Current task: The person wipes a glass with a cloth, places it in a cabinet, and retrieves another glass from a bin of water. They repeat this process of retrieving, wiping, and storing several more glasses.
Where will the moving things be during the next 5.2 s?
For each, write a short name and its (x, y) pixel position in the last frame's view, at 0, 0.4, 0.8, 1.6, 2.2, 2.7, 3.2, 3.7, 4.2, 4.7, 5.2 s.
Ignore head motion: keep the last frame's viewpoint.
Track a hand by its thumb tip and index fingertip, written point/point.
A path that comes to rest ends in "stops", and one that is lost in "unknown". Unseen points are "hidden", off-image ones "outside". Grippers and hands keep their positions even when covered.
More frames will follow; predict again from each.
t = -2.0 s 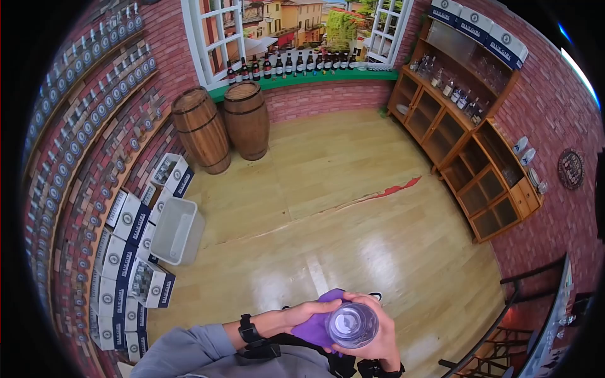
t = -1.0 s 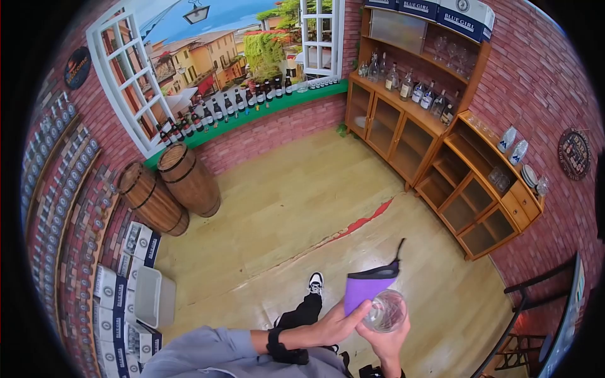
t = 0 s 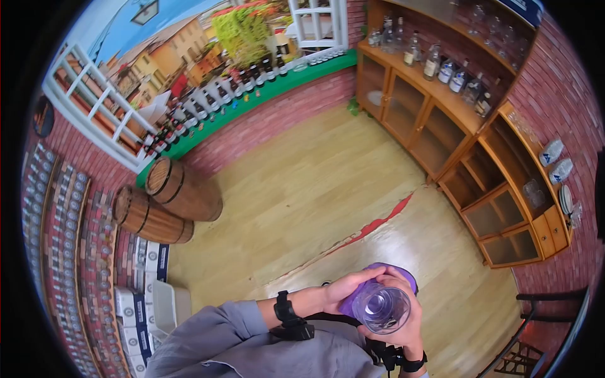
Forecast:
purple cloth with dark trim: (378, 286) (469, 223) (496, 193) (481, 124) (441, 117) (458, 135) (466, 148) (470, 155) (473, 159) (473, 155) (479, 144)
clear drinking glass: (382, 307) (498, 236) (528, 204) (504, 149) (509, 163) (514, 175) (518, 181) (521, 176) (523, 173) stops
left hand: (378, 267)/(391, 284) (464, 221)/(472, 234) (496, 194)/(498, 203) (482, 126)/(478, 131) (439, 111)/(439, 119) (455, 124)/(451, 134) (463, 137)/(460, 146) (468, 144)/(463, 153) (472, 149)/(466, 158) (473, 147)/(466, 152) (483, 140)/(479, 139)
right hand: (359, 329)/(383, 284) (463, 259)/(492, 231) (504, 219)/(515, 213) (498, 148)/(502, 158) (505, 157)/(509, 166) (512, 168)/(517, 178) (518, 177)/(518, 184) (516, 171)/(517, 179) (517, 171)/(517, 176) (511, 166)/(511, 168) (483, 158)/(480, 151)

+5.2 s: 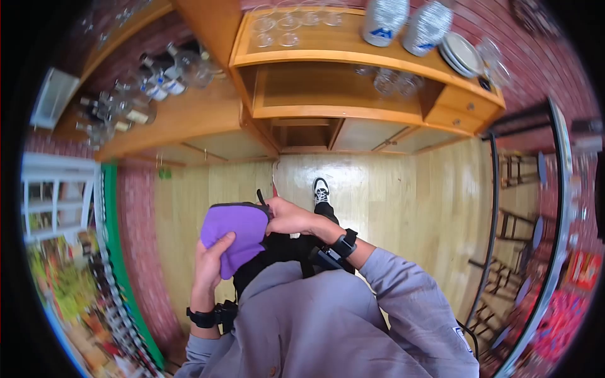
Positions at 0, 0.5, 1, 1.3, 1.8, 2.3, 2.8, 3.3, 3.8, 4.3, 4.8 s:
purple cloth with dark trim: (235, 233) (267, 321) outside outside outside outside outside outside outside outside outside
left hand: (231, 233)/(230, 219) (263, 329)/(270, 317) outside outside outside outside outside outside outside outside outside
right hand: (261, 232)/(250, 224) (279, 343)/(276, 325) outside outside outside outside outside outside outside outside outside

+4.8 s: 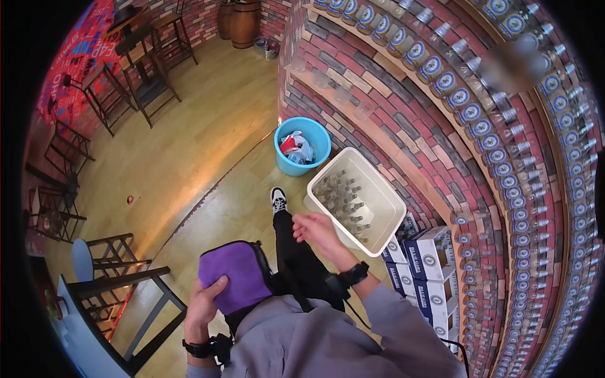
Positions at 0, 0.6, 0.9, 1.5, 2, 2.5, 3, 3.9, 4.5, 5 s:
purple cloth with dark trim: (234, 275) (227, 167) (246, 113) (281, 102) (295, 108) (285, 83) (217, 146) (290, 319) outside outside
clear drinking glass with starburst base: (364, 111) (364, 111) (364, 111) (365, 115) (367, 107) (314, 91) (217, 164) (308, 308) outside outside
left hand: (224, 278)/(225, 265) (217, 163)/(213, 160) (240, 103)/(231, 106) (277, 94)/(271, 98) (292, 102)/(290, 106) (285, 85)/(283, 89) (194, 163)/(219, 162) (277, 307)/(289, 301) outside outside
right hand: (299, 215)/(294, 220) (347, 146)/(357, 151) (353, 118)/(368, 128) (366, 111)/(369, 115) (362, 103)/(370, 107) (304, 101)/(316, 87) (230, 193)/(214, 145) (324, 326)/(289, 292) outside outside

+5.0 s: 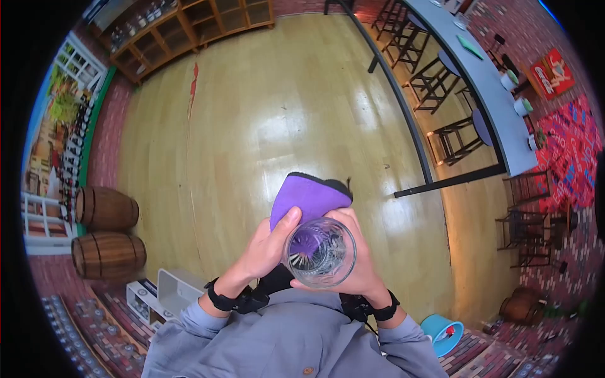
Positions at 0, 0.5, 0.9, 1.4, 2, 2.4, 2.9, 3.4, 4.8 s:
purple cloth with dark trim: (304, 203) (229, 94) (221, 43) (212, 36) (199, 38) (217, 52) (207, 85) (164, 92) (171, 20)
clear drinking glass with starburst base: (319, 252) (267, 91) (249, 42) (225, 45) (228, 40) (217, 48) (218, 46) (191, 54) (180, 19)
left hand: (292, 209)/(314, 217) (232, 101)/(254, 114) (223, 42)/(237, 50) (199, 39)/(217, 44) (200, 40)/(218, 41) (202, 54)/(226, 56) (203, 65)/(221, 70) (163, 90)/(169, 87) (183, 18)/(179, 17)
right hand: (299, 278)/(321, 218) (247, 115)/(265, 81) (242, 57)/(251, 31) (212, 66)/(223, 38) (213, 58)/(227, 30) (214, 60)/(210, 36) (214, 66)/(206, 42) (179, 75)/(192, 48) (182, 25)/(185, 8)

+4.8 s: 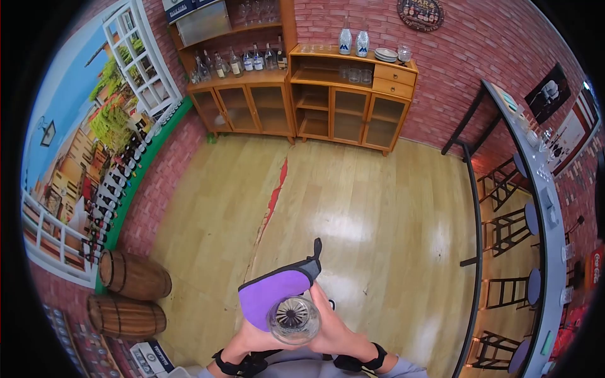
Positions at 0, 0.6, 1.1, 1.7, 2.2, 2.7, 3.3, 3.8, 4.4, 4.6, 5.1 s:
purple cloth with dark trim: (272, 293) (263, 141) (262, 97) (301, 63) (305, 61) (281, 56) (291, 59) (297, 62) stops
clear drinking glass with starburst base: (294, 319) (285, 148) (273, 100) (313, 54) (333, 64) (340, 75) stops
left hand: (305, 341)/(292, 295) (298, 158)/(289, 145) (278, 106)/(275, 98) (312, 70)/(311, 68) (310, 63)/(308, 63) (284, 57)/(284, 57) (292, 60)/(293, 61) (297, 64)/(300, 65) (300, 65)/(302, 66) unknown
right hand: (298, 325)/(308, 276) (286, 170)/(298, 141) (275, 116)/(280, 94) (313, 65)/(311, 55) (326, 68)/(335, 65) (333, 75)/(344, 77) (336, 77)/(348, 78) stops

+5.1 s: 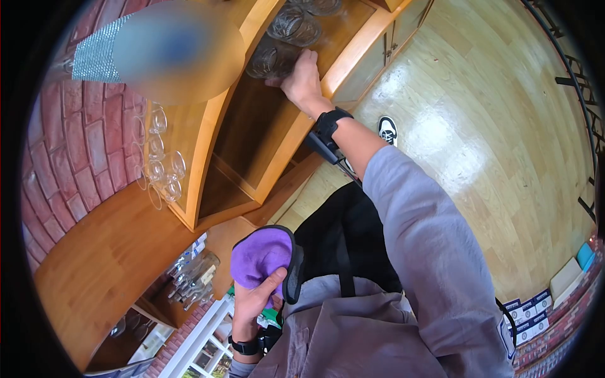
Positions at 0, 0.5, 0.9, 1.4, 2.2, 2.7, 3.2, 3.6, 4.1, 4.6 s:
purple cloth with dark trim: (266, 261) (281, 256) (284, 266) (342, 313) (480, 368) (499, 366) (538, 355) (552, 337) hidden hidden
left hand: (285, 273)/(269, 245) (302, 270)/(283, 239) (302, 282)/(286, 246) (335, 342)/(341, 311) (483, 370)/(487, 362) (498, 368)/(501, 361) (538, 357)/(539, 352) (553, 338)/(552, 336) unknown
right hand: (269, 81)/(297, 55) (279, 80)/(301, 60) (313, 121)/(322, 110) (396, 289)/(372, 285) outside/(491, 371) (499, 369)/(504, 363) (535, 360)/(538, 355) (549, 341)/(551, 337) unknown

